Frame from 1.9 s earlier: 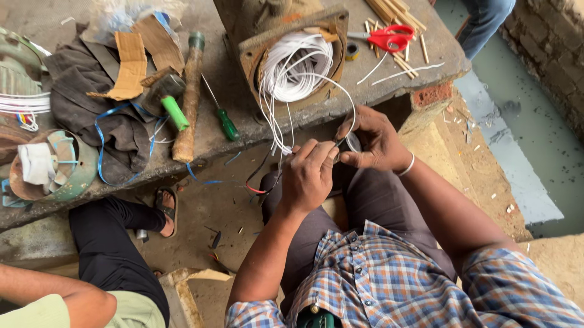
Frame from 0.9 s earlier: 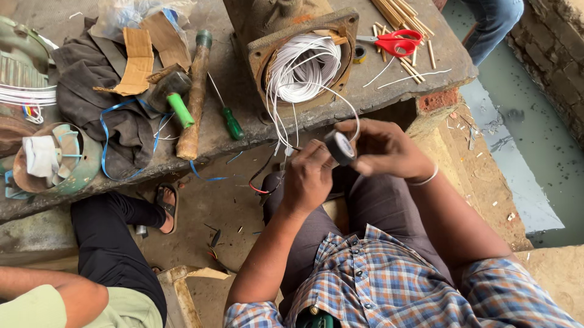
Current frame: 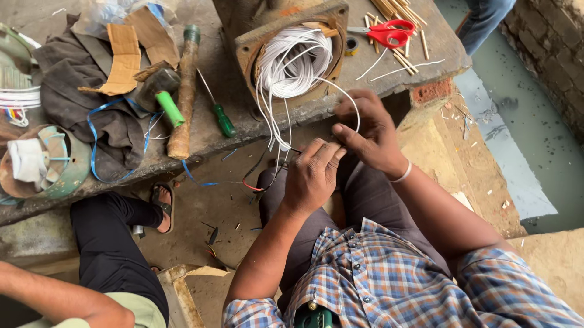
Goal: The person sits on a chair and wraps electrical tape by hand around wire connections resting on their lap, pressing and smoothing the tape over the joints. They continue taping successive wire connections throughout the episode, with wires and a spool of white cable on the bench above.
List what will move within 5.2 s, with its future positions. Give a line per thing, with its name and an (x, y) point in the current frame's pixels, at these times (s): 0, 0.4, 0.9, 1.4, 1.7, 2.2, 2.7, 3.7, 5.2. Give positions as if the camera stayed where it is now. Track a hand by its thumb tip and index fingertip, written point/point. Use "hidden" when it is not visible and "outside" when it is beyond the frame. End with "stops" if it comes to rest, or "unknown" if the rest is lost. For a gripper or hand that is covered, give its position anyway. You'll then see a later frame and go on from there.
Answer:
black electrical tape roll: (348, 126) (351, 141) (343, 146) (339, 148) (332, 142) (354, 146) (354, 144) (353, 137) (363, 125)
white motor lead wires spliced to colored cable: (294, 150) (291, 151) (288, 149) (282, 149) (280, 149) (284, 150) (288, 151) (286, 149) (286, 143)
left hand: (340, 151)/(338, 146) (334, 149)/(334, 144) (330, 148)/(328, 145) (315, 148)/(317, 140) (318, 148)/(317, 146) (329, 148)/(329, 141) (333, 148)/(331, 145) (331, 146)/(328, 139) (345, 127)/(335, 117)
right hand: (343, 127)/(345, 108) (342, 164)/(341, 139) (337, 170)/(327, 141) (346, 169)/(327, 141) (328, 162)/(319, 135) (354, 163)/(339, 137) (344, 163)/(341, 140) (355, 158)/(343, 133) (366, 150)/(369, 136)

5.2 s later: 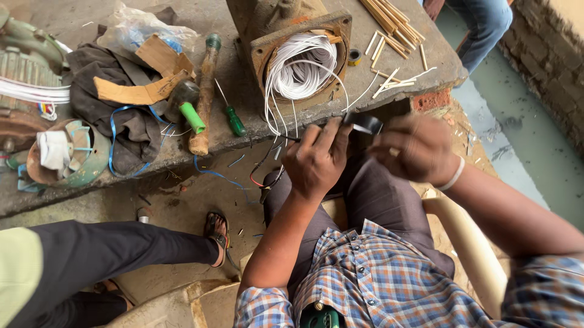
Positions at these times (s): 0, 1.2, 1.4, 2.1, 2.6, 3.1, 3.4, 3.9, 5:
black electrical tape roll: (364, 125) (386, 135) (388, 136) (382, 153) (384, 164) (385, 177) (377, 165) (385, 141) (292, 164)
white motor lead wires spliced to colored cable: (292, 138) (292, 134) (280, 154) stops
beige plastic armchair: (336, 211) (336, 211) (336, 211) (332, 219) (329, 224) (328, 230) (328, 219) (339, 218) (335, 215)
left hand: (347, 127)/(338, 119) (333, 131)/(329, 116) (306, 168)/(306, 157) (249, 282)/(230, 277) (244, 274)/(225, 272) (244, 288)/(224, 288) (243, 281)/(222, 282) (264, 268)/(237, 252) (287, 196)/(271, 172)

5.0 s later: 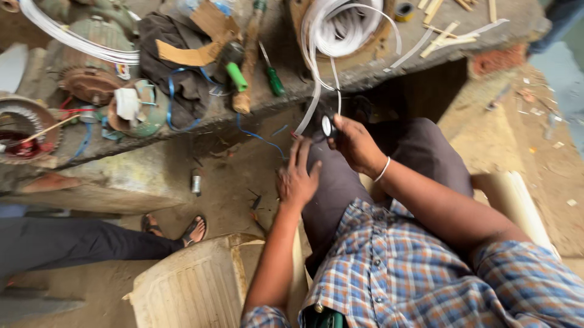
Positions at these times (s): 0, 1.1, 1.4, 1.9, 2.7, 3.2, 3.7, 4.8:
black electrical tape roll: (328, 127) (357, 152) (347, 140) (354, 153) (355, 153) (333, 140) (339, 149) (345, 156)
white motor lead wires spliced to colored cable: (308, 123) (334, 144) (329, 146) (329, 149) (328, 150) (321, 147) (322, 148) (328, 149)
left hand: (322, 159)/(308, 135) (340, 151)/(340, 135) (338, 152)/(332, 128) (340, 155)/(333, 132) (337, 156)/(334, 134) (327, 154)/(322, 129) (329, 153)/(330, 139) (330, 153)/(330, 150)
right hand: (334, 114)/(326, 122) (362, 150)/(355, 135) (347, 151)/(342, 128) (350, 163)/(348, 139) (355, 163)/(349, 144) (339, 153)/(331, 133) (342, 157)/(335, 140) (348, 166)/(342, 152)

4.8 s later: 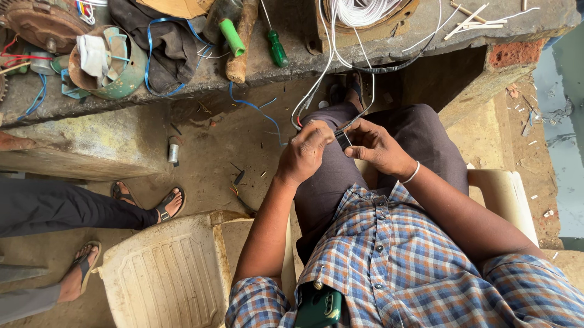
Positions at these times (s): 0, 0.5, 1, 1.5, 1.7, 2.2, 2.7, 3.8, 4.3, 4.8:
black electrical tape roll: (344, 140) (338, 121) (344, 136) (339, 133) (344, 133) (332, 120) (332, 113) (347, 134) (342, 116) (350, 127)
white motor lead wires spliced to colored cable: (331, 133) (334, 137) (327, 133) (322, 131) (326, 130) (324, 130) (326, 131) (333, 121) (339, 125) (339, 122)
left hand: (329, 137)/(329, 133) (341, 140)/(328, 126) (334, 132)/(320, 123) (333, 130)/(317, 123) (332, 129)/(317, 123) (335, 130)/(318, 124) (335, 130)/(319, 124) (332, 127)/(323, 118) (336, 126)/(333, 124) (335, 124)/(333, 124)
right hand: (347, 152)/(342, 136) (344, 131)/(346, 106) (349, 152)/(340, 131) (338, 143)/(340, 123) (347, 147)/(339, 126) (336, 129)/(339, 116) (339, 122)/(348, 110) (354, 144)/(348, 116) (346, 138)/(338, 108) (349, 146)/(342, 119)

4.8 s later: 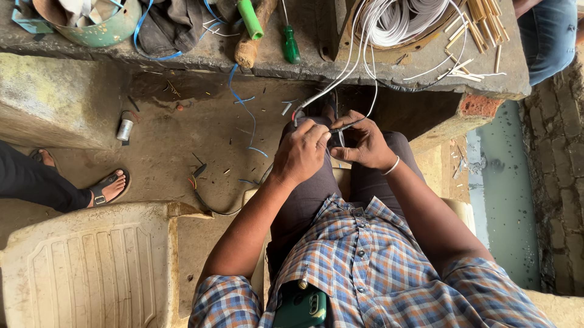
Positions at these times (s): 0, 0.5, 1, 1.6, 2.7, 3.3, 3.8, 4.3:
black electrical tape roll: (339, 138) (330, 116) (330, 122) (334, 129) (340, 134) (335, 136) (333, 125) (338, 135)
right hand: (335, 157)/(333, 130) (330, 133)/(339, 117) (336, 136)/(344, 119) (338, 144)/(342, 121) (336, 148)/(337, 128) (331, 147)/(333, 127) (338, 140)/(343, 121) (336, 149)/(337, 130)

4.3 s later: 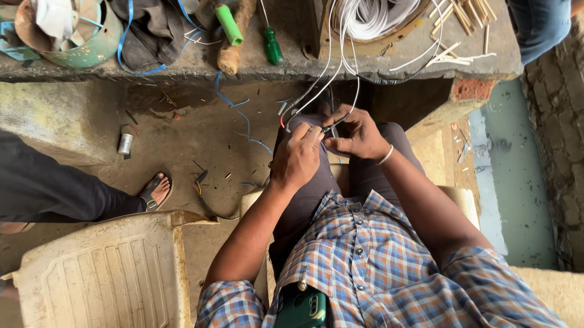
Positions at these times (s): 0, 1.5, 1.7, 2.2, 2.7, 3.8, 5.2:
black electrical tape roll: (330, 132) (333, 131) (327, 137) (329, 132) (317, 117) (327, 129) (310, 118)
right hand: (330, 146)/(329, 127) (324, 145)/(326, 127) (333, 152)/(327, 120) (322, 148)/(321, 128) (318, 126)/(323, 104) (324, 146)/(321, 126) (327, 112)/(324, 110)

